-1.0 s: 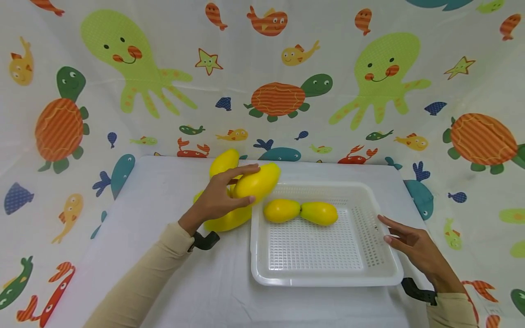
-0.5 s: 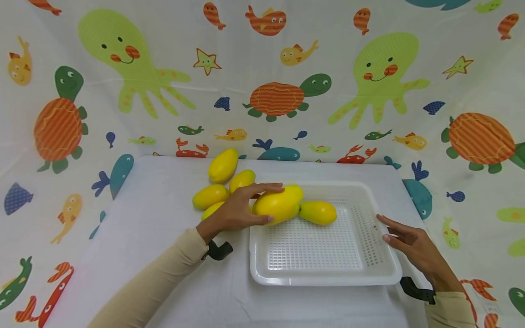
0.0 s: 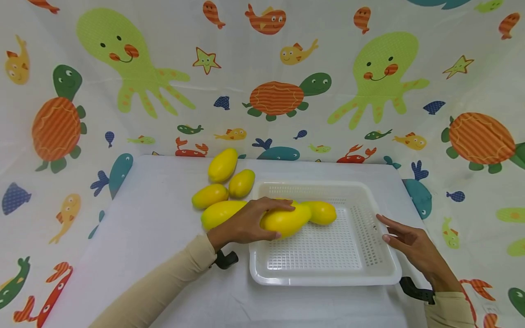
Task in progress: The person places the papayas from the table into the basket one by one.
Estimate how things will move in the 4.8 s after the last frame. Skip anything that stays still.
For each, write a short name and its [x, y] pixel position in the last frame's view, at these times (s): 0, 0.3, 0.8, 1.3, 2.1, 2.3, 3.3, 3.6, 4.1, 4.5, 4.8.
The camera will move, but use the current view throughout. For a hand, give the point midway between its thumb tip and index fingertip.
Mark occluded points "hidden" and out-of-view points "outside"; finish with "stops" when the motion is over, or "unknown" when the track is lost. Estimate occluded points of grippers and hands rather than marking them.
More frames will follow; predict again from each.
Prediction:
large yellow papaya: [285, 220] [287, 225] [287, 229] [287, 234] [288, 235] [289, 236] [295, 255] stops
left hand: [284, 224] [284, 231] [283, 234] [283, 237] [281, 235] [282, 235] [248, 183] [229, 166] [219, 160] stops

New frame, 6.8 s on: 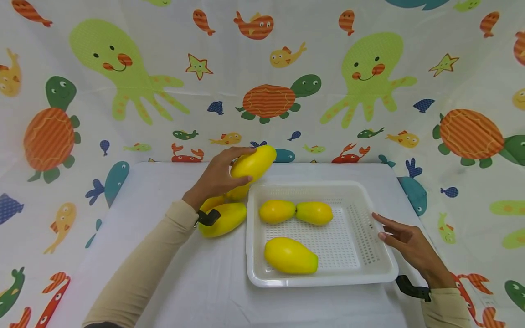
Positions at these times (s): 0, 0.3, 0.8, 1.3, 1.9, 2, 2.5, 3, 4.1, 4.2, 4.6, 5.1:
large yellow papaya: [253, 165] [271, 175] [296, 201] [306, 217] [308, 226] [307, 226] stops
left hand: [250, 164] [267, 176] [291, 201] [300, 220] [303, 227] [303, 227] [301, 228] [300, 229] [288, 216] [285, 214] [266, 205] [237, 203]

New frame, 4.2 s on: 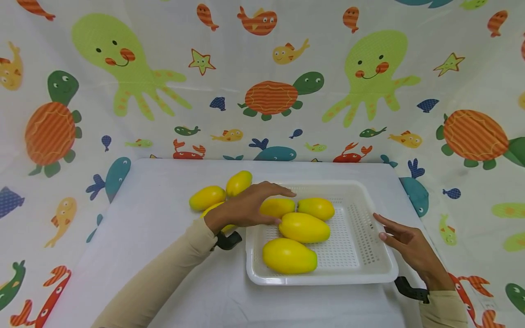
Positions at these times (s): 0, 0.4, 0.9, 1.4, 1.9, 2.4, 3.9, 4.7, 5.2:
large yellow papaya: [222, 216] [222, 216] [222, 216] [222, 216] [224, 217] [224, 217] [224, 209] [268, 218] [299, 227]
left hand: [284, 211] [266, 202] [236, 199] [219, 205] [218, 212] [220, 215] [219, 207] [263, 216] [292, 225]

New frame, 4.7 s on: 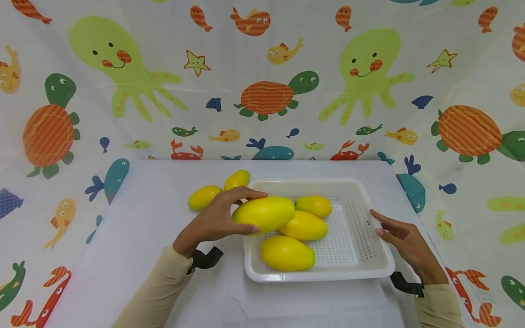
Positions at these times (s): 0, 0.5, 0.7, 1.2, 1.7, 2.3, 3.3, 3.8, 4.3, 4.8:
large yellow papaya: [263, 214] [294, 223] [306, 227] [329, 235] [344, 243] [339, 245] [339, 250] [338, 251] [337, 251] [336, 247]
left hand: [259, 213] [288, 221] [300, 226] [325, 233] [339, 241] [337, 244] [337, 249] [337, 250] [336, 250] [334, 238]

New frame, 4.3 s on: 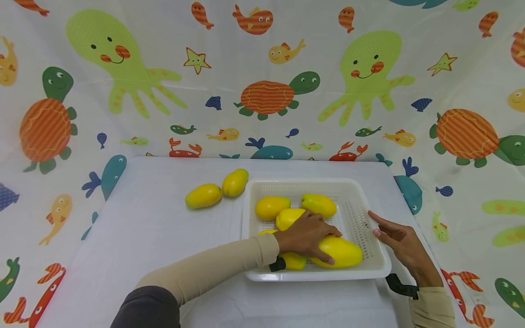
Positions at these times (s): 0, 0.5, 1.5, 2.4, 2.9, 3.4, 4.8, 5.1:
small yellow papaya: [235, 182] [235, 182] [235, 182] [235, 182] [235, 182] [237, 181] [254, 162] [269, 164]
left hand: [334, 250] [332, 238] [281, 188] [242, 169] [235, 175] [235, 179] [251, 161] [266, 164]

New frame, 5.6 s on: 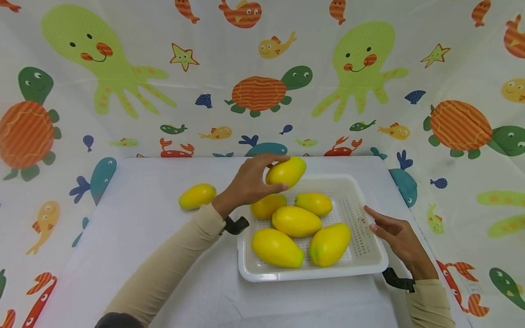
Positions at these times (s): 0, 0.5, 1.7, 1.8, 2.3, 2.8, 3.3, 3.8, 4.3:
small yellow papaya: [286, 173] [308, 188] [335, 210] [337, 212] [338, 216] stops
left hand: [285, 172] [307, 187] [337, 209] [338, 211] [338, 216] [336, 215] [336, 217] [333, 212] [320, 202]

